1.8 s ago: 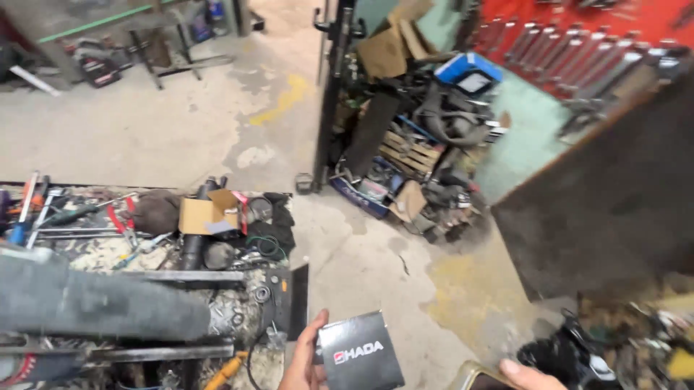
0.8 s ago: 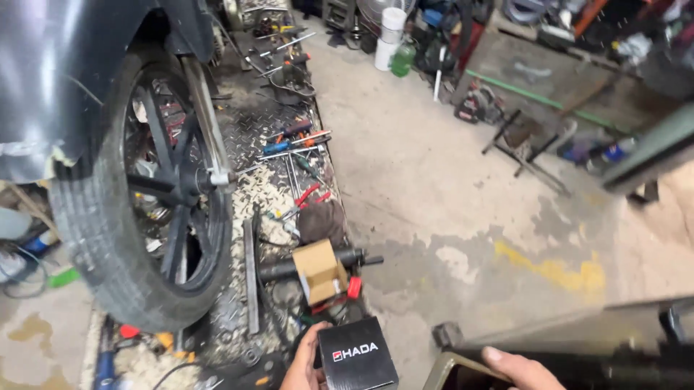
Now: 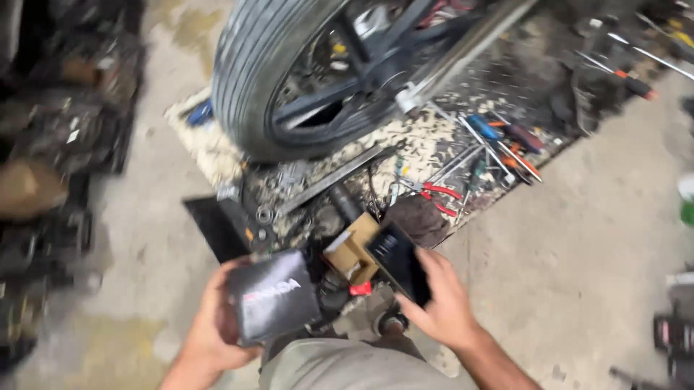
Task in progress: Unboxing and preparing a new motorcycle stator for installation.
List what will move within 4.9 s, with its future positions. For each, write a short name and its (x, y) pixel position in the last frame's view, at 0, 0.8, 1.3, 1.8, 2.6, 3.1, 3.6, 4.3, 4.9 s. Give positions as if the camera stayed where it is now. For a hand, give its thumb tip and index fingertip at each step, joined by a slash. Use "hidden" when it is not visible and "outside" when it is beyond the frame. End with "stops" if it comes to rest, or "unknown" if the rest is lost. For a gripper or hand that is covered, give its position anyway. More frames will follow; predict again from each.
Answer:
black HADA cardboard box: (272, 297) (288, 339) (296, 325) (385, 286) (472, 231) (464, 230) (464, 247) (475, 245) (475, 236)
black smartphone: (399, 263) (346, 250) (339, 252) stops
left hand: (263, 351)/(239, 264) (300, 387)/(242, 337) (303, 372)/(249, 320) (389, 342)/(338, 259) (508, 257)/(464, 228) (498, 262)/(457, 228) (476, 274)/(444, 238) (455, 249)/(462, 256) (444, 248)/(451, 254)
right hand: (400, 297)/(419, 250) (347, 282)/(355, 236) (337, 295)/(344, 236) (408, 301)/(379, 281) (513, 258)/(486, 212) (507, 261)/(476, 209) (540, 236)/(494, 195) (539, 200)/(538, 184) (536, 269)/(536, 262)

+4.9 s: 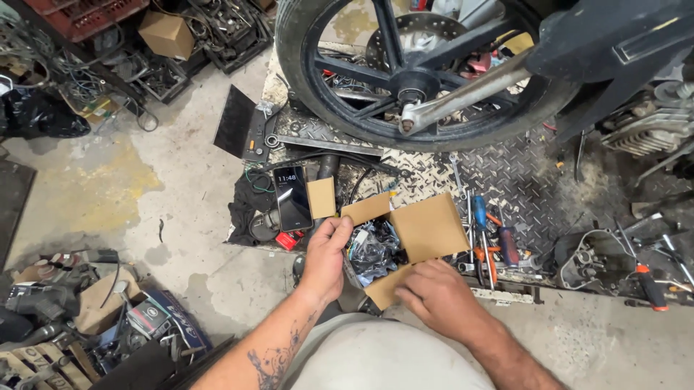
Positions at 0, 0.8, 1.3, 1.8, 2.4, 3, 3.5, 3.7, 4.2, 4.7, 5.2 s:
black HADA cardboard box: (385, 247) (387, 260) (390, 252) (264, 135) (259, 100) (258, 108) stops
stator with cable and white connector: (374, 248) (368, 262) (372, 256) (499, 248) (413, 279) (357, 225) (386, 264) (393, 268) (379, 266) (378, 273) (376, 288)
black HADA plastic bag: (374, 247) (368, 261) (374, 256) (497, 246) (415, 276) (360, 225) (396, 261) (402, 261) (386, 257) (386, 272) (383, 287)
left hand: (347, 220)/(349, 232) (365, 233)/(362, 229) (352, 225)/(356, 227) (208, 148)/(217, 149) (230, 118)/(216, 118) (332, 212)/(348, 192) (379, 262)/(383, 240) (382, 261)/(379, 243) (362, 253)/(360, 234) (369, 272)/(368, 244) (363, 272)/(365, 259)
right hand: (398, 290)/(405, 290) (387, 255)/(380, 238) (404, 257)/(402, 250) (485, 220)/(504, 201) (448, 246)/(446, 246) (401, 199)/(399, 212) (438, 228)/(434, 239) (442, 242)/(431, 256) (427, 286)/(428, 284) (403, 283)/(398, 282) (403, 299)/(417, 307)

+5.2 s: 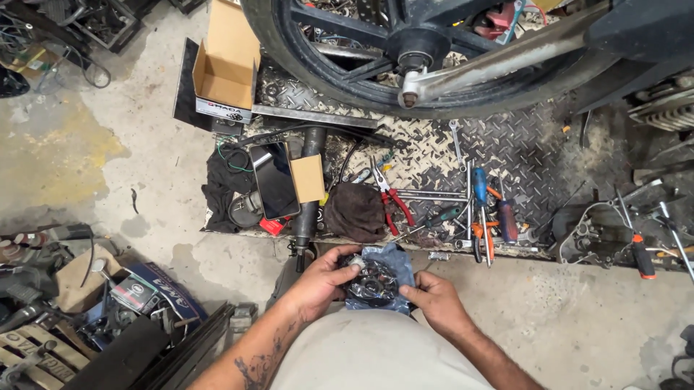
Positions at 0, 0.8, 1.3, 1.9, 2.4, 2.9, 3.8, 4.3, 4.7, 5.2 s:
stator with cable and white connector: (372, 281) (407, 272) (413, 268) (423, 286) (451, 285) (401, 329) (450, 263) (450, 262) (404, 261) (369, 263)
black HADA plastic bag: (380, 278) (415, 267) (420, 267) (435, 284) (489, 292) (417, 325) (470, 265) (468, 274) (426, 259) (525, 216)
left hand: (359, 268)/(361, 250) (410, 287)/(421, 255) (422, 273)/(419, 273) (437, 292)/(426, 293) (467, 366)/(445, 356) (369, 336)/(369, 350) (425, 265)/(410, 264) (421, 281)/(416, 260) (374, 217)/(404, 232) (355, 215)/(397, 235)
right hand: (400, 289)/(415, 296) (416, 283)/(412, 278) (433, 285)/(433, 284) (441, 298)/(439, 278) (493, 360)/(500, 370) outside (491, 272)/(499, 274) (483, 241)/(447, 242) (451, 248)/(456, 231) (578, 215)/(577, 221)

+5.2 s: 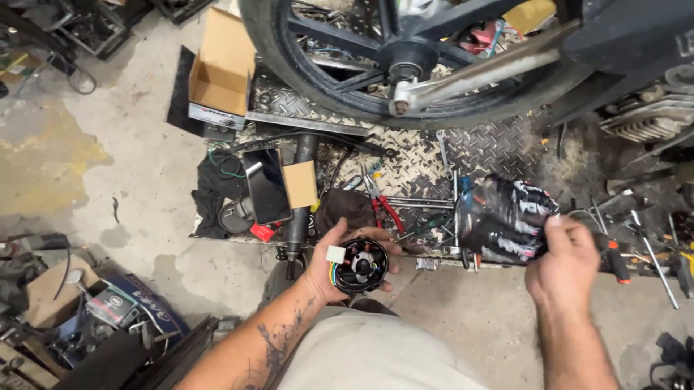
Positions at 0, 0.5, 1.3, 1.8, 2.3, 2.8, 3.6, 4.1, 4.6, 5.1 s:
stator with cable and white connector: (359, 265) (332, 264) (348, 265) (365, 252) (373, 250) (378, 254) (363, 266) (366, 276) (307, 257) (345, 255)
black HADA plastic bag: (506, 220) (424, 190) stops
left hand: (345, 219)/(386, 238) (304, 217)/(356, 215) (328, 219)/(369, 208) (347, 233)/(371, 224) (378, 267)/(379, 233) (360, 278)/(383, 232) (357, 279)/(357, 272) (360, 286)/(345, 259) (301, 252)/(291, 244) (335, 280)/(325, 246)
right hand: (555, 219)/(555, 224) (430, 229)/(441, 219) (360, 267)/(362, 263) (376, 262)/(377, 262) (389, 253)/(391, 254) (391, 264)/(393, 265) (386, 272)/(388, 266) (391, 277)/(390, 272) (430, 229)/(432, 229) (369, 263)/(358, 241)

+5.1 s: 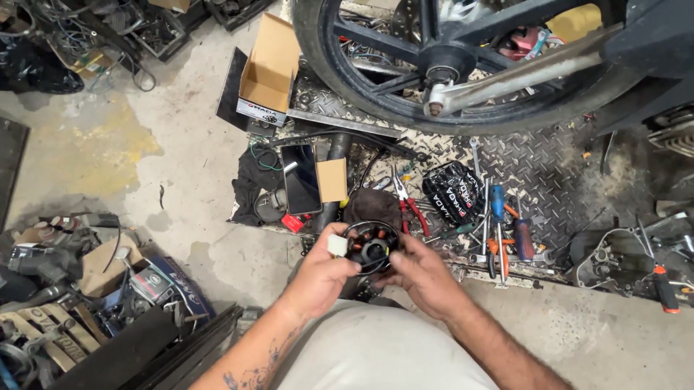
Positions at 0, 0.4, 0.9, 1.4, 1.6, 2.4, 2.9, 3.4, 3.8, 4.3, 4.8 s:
stator with cable and white connector: (370, 247) (381, 241) (370, 234) (360, 229) (367, 234) (405, 256) (392, 231) (401, 239) (386, 240) (400, 274) (395, 280)
left hand: (358, 270)/(351, 237) (354, 264)/(374, 242) (364, 243)/(353, 234) (350, 244)/(344, 206) (355, 247)/(352, 213) (407, 262)/(415, 235) (389, 226)/(379, 207) (409, 258)/(401, 236) (387, 261)/(386, 227) (380, 298)/(394, 294) (382, 290)/(394, 242)
right hand: (393, 256)/(383, 234) (407, 250)/(396, 236) (408, 264)/(411, 259) (469, 321)/(462, 317) (438, 323)/(431, 316) (421, 240)/(405, 227) (435, 257)/(398, 257) (394, 269)/(391, 246) (431, 277)/(416, 271) (424, 298)/(413, 295) (423, 293)/(426, 302)

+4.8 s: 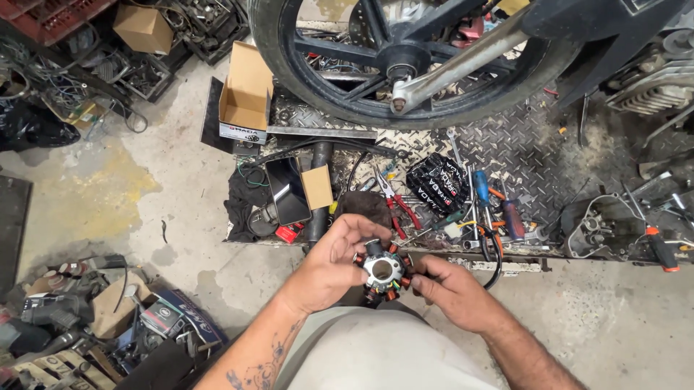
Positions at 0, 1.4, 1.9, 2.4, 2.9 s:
stator with cable and white connector: (382, 270) (387, 276) (383, 239) (379, 210) (373, 213)
left hand: (368, 279)/(373, 233) (395, 291)/(390, 255) (394, 255)/(385, 221) (389, 227)/(375, 194) (378, 232)/(365, 190)
right hand: (412, 280)/(418, 289) (406, 286)/(408, 292) (450, 297)/(445, 278) (439, 242)/(435, 225) (435, 242)/(431, 220)

